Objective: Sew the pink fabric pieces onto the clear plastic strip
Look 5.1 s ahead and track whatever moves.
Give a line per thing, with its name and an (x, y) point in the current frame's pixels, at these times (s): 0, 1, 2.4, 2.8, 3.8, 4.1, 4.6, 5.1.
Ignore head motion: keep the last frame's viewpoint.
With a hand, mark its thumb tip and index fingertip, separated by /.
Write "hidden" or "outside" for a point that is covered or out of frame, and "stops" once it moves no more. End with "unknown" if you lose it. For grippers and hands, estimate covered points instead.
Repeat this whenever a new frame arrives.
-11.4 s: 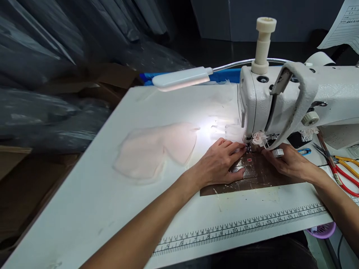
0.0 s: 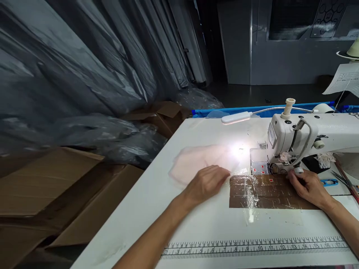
sheer pale pink fabric piece: (220, 176) (273, 196) (264, 187) (261, 188) (258, 186) stops
left hand: (228, 175)/(232, 177) (293, 252)/(301, 203) (258, 181)/(260, 182) (255, 184)/(250, 171) (256, 179)/(244, 166) (257, 181)/(244, 166) (256, 181)/(244, 166) (253, 175)/(244, 165)
right hand: (288, 174)/(290, 183) (276, 181)/(272, 204) (266, 182)/(268, 184) (279, 186)/(268, 181) (280, 184)/(269, 180) (280, 187)/(268, 184) (282, 192)/(269, 190) (281, 194)/(269, 191)

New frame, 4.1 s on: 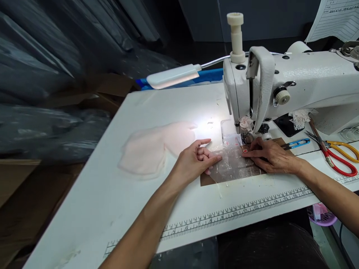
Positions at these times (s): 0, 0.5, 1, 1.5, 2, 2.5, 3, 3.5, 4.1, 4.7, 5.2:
sheer pale pink fabric piece: (229, 161) (229, 160) (228, 161) (233, 161) (234, 153) (234, 153) (234, 152) (234, 152) (236, 153) (235, 151) (234, 147)
left hand: (225, 156)/(212, 142) (224, 157)/(213, 142) (220, 151)/(212, 141) (240, 153)/(240, 150) (241, 151)/(243, 141) (240, 152)/(243, 142) (240, 152)/(244, 143) (241, 151)/(242, 140) (242, 152)/(243, 152) (243, 159)/(243, 150) (243, 150)/(240, 141)
right hand: (252, 158)/(240, 157) (254, 162)/(241, 162) (253, 165)/(241, 163) (253, 164)/(242, 164) (252, 158)/(242, 154) (252, 158)/(242, 155) (252, 158)/(242, 155) (252, 157)/(243, 155) (253, 158)/(244, 156) (253, 156)/(242, 150) (253, 156)/(242, 151)

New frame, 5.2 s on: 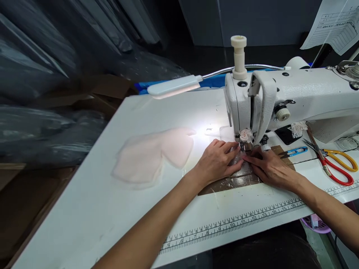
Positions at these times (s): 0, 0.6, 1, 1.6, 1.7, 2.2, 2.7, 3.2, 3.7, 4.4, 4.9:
sheer pale pink fabric piece: (233, 155) (233, 153) (236, 154) (236, 156) (236, 156) (235, 154) (236, 152) (235, 152) (235, 152) (232, 147) (230, 142)
left hand: (242, 158)/(239, 149) (231, 152)/(233, 148) (240, 166)/(241, 167) (241, 168)/(243, 164) (240, 165)/(241, 166) (242, 164)/(242, 164) (242, 164)/(243, 166) (242, 167)/(243, 167) (242, 172)/(244, 173) (238, 170)/(243, 163) (237, 167)/(242, 156)
right hand: (252, 164)/(241, 159) (262, 152)/(251, 150) (267, 150)/(259, 155) (259, 161)/(250, 163) (256, 166)/(247, 165) (249, 162)/(246, 161) (254, 160)/(243, 155) (254, 159)/(243, 156) (253, 163)/(242, 159) (250, 162)/(240, 156) (250, 161)/(241, 154)

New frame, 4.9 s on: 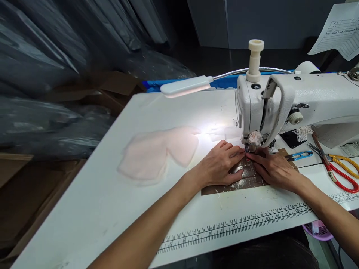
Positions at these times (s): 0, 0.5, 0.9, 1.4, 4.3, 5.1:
sheer pale pink fabric piece: (235, 143) (233, 139) (232, 137) (229, 135) (206, 113) hidden
left hand: (242, 168)/(247, 158) (244, 167)/(244, 153) (244, 166)/(243, 153) (245, 161)/(244, 144) (206, 124)/(214, 119) (136, 142)/(141, 140)

